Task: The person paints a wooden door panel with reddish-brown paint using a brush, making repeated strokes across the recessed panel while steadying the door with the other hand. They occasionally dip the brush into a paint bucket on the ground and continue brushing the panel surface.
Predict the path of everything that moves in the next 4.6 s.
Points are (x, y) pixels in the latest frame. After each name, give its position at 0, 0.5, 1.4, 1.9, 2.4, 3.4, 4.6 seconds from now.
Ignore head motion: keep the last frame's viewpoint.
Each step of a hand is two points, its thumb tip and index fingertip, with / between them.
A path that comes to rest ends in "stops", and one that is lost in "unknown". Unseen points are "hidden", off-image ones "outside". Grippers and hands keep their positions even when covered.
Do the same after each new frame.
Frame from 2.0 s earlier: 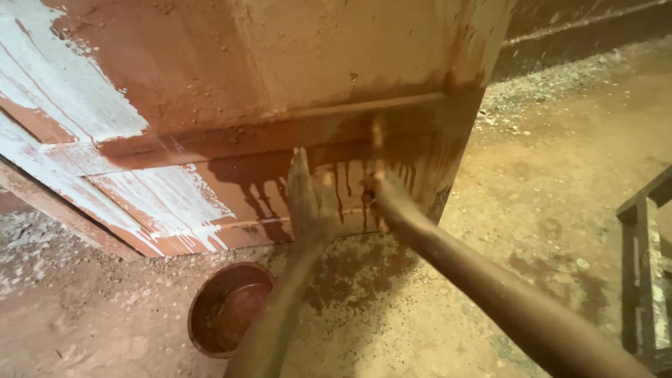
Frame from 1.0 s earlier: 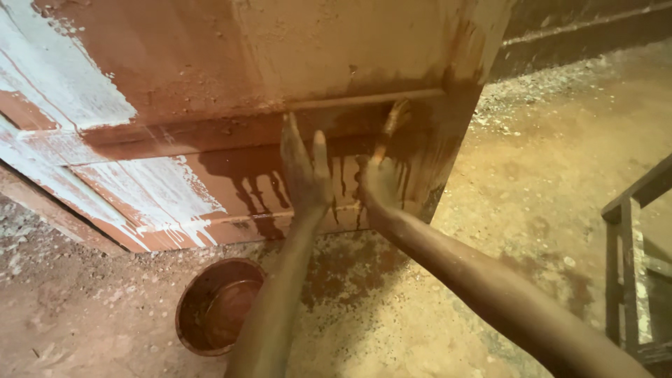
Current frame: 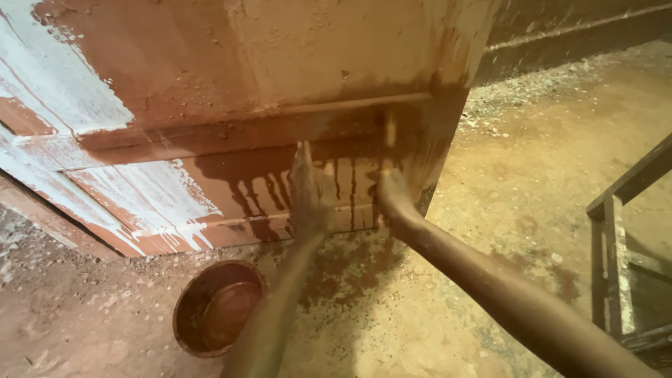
wooden-handled paintbrush: (388, 155) (341, 172) (352, 159) (302, 163) (378, 156) (373, 163) (332, 156)
left hand: (330, 168)/(319, 158) (335, 165)/(344, 175) (351, 165)/(356, 195) (315, 162)/(326, 176) (375, 159)/(379, 186) (366, 166)/(368, 193) (332, 160)/(337, 171)
right hand: (376, 178)/(366, 180) (339, 178)/(332, 192) (391, 139)/(394, 151) (385, 136)/(391, 151) (392, 113)/(394, 106) (397, 116)/(402, 111) (392, 121)/(397, 117)

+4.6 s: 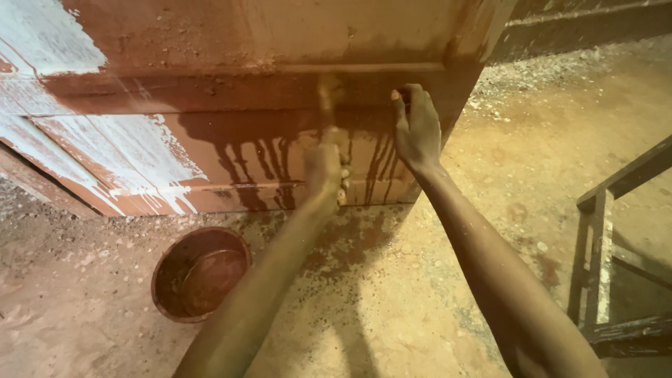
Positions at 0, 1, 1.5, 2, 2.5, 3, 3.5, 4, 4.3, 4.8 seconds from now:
wooden-handled paintbrush: (329, 126) (337, 130) (320, 129) (334, 127) (317, 127) (331, 129) (324, 122) (307, 121) (281, 125) (360, 111)
left hand: (328, 130)/(333, 142) (338, 132)/(347, 150) (328, 128)/(339, 146) (336, 128)/(345, 152) (325, 128)/(325, 135) (333, 130)/(342, 144) (327, 130)/(331, 142) (314, 126)/(331, 139) (294, 126)/(309, 139) (356, 119)/(372, 134)
right hand: (396, 93)/(402, 89) (413, 93)/(418, 94) (403, 93)/(408, 95) (412, 93)/(414, 104) (409, 94)/(412, 105) (410, 92)/(414, 100) (398, 93)/(405, 95) (404, 92)/(412, 92) (401, 94)/(411, 95) (380, 139)/(352, 157)

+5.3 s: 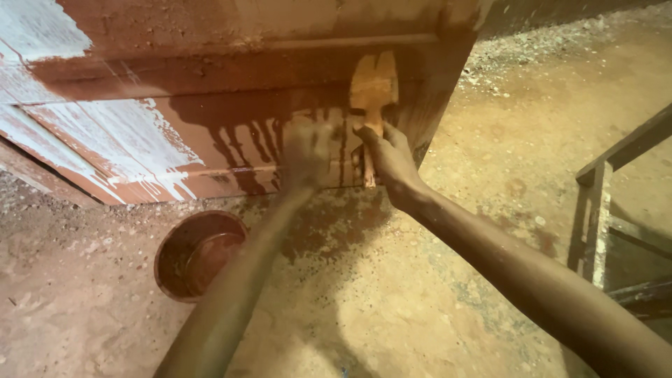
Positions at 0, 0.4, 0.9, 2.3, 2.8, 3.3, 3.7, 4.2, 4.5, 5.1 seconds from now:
wooden-handled paintbrush: (373, 113) (338, 110) (411, 100) (411, 103) (314, 110) (433, 100) (383, 101) (401, 102) (446, 97) (330, 107)
left hand: (327, 114)/(323, 118) (311, 98)/(280, 64) (308, 119)/(282, 86) (305, 110)/(276, 73) (279, 114)/(252, 77) (302, 114)/(275, 71) (301, 114)/(274, 71) (307, 115)/(281, 72) (308, 115)/(283, 72) (302, 117)/(281, 74)
right hand: (361, 128)/(356, 133) (342, 130)/(337, 133) (411, 102)/(393, 119) (407, 111)/(381, 124) (323, 117)/(309, 124) (433, 101)/(421, 114) (385, 109)/(372, 115) (400, 107)/(385, 115) (445, 99)/(426, 114) (341, 118)/(327, 126)

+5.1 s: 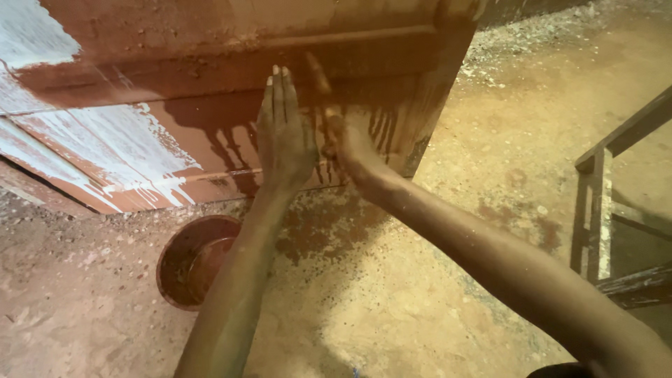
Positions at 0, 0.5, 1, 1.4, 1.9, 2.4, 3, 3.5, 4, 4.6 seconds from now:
wooden-handled paintbrush: (329, 105) (446, 84) (308, 98) (319, 103) (337, 101) (382, 97) (355, 103) (341, 114) (304, 125) (300, 131)
left hand: (300, 116)/(277, 73) (305, 116)/(285, 72) (284, 123)/(265, 77) (287, 123)/(256, 79) (288, 126)/(260, 83) (292, 132)/(265, 87) (293, 139)/(264, 94) (285, 152)/(258, 107) (265, 145)/(239, 111) (276, 154)/(254, 106)
right hand: (340, 116)/(325, 125) (445, 89)/(423, 107) (313, 103)/(295, 115) (330, 105)/(314, 123) (344, 103)/(334, 125) (376, 104)/(355, 126) (351, 114)/(336, 128) (338, 130)/(329, 139) (308, 139)/(295, 149) (306, 139)/(298, 153)

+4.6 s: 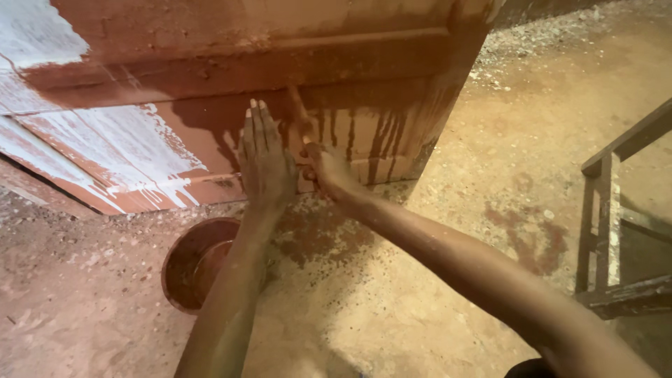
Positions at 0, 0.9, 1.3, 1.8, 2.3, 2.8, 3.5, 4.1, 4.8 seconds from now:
wooden-handled paintbrush: (307, 132) (336, 112) (412, 108) (327, 117) (411, 120) (343, 114) (433, 105) (306, 109) (323, 111)
left hand: (282, 155)/(261, 108) (311, 137)/(294, 90) unknown
right hand: (313, 141)/(304, 155) (350, 136)/(338, 141) (403, 113)/(386, 134) (331, 130)/(325, 140) (399, 122)/(398, 133) (340, 141)/(340, 135) (432, 98)/(408, 132) (308, 120)/(299, 129) (320, 121)/(314, 146)

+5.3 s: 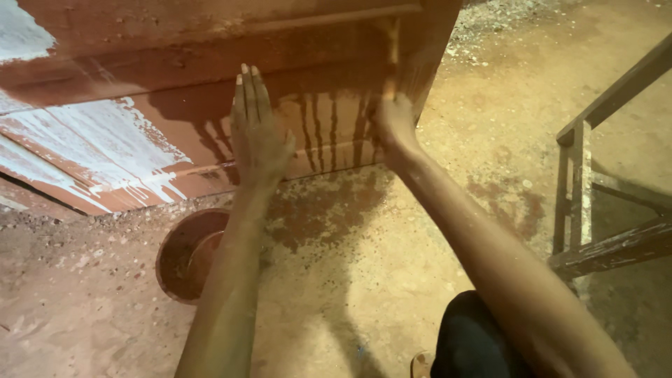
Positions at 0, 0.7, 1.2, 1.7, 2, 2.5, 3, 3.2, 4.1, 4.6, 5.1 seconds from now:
wooden-handled paintbrush: (391, 79) (309, 103) (398, 76) (278, 92) (357, 77) (369, 71) (286, 94) (363, 82) (304, 89) (418, 63) (289, 93)
left hand: (280, 128)/(251, 71) (273, 138)/(253, 83) (279, 127)/(248, 71) (274, 95)/(197, 53) (290, 103)/(241, 57) (288, 122)/(239, 70) (254, 114)/(211, 84) (282, 126)/(238, 77) (284, 129)/(248, 100) (291, 126)/(257, 69) (281, 130)/(236, 76)
right hand: (382, 91)/(371, 112) (313, 108)/(303, 132) (394, 80)/(371, 105) (272, 94)/(268, 116) (353, 88)/(344, 100) (359, 79)/(350, 105) (285, 80)/(274, 131) (363, 79)/(345, 109) (305, 88)/(287, 116) (410, 70)/(388, 91) (294, 89)/(278, 121)

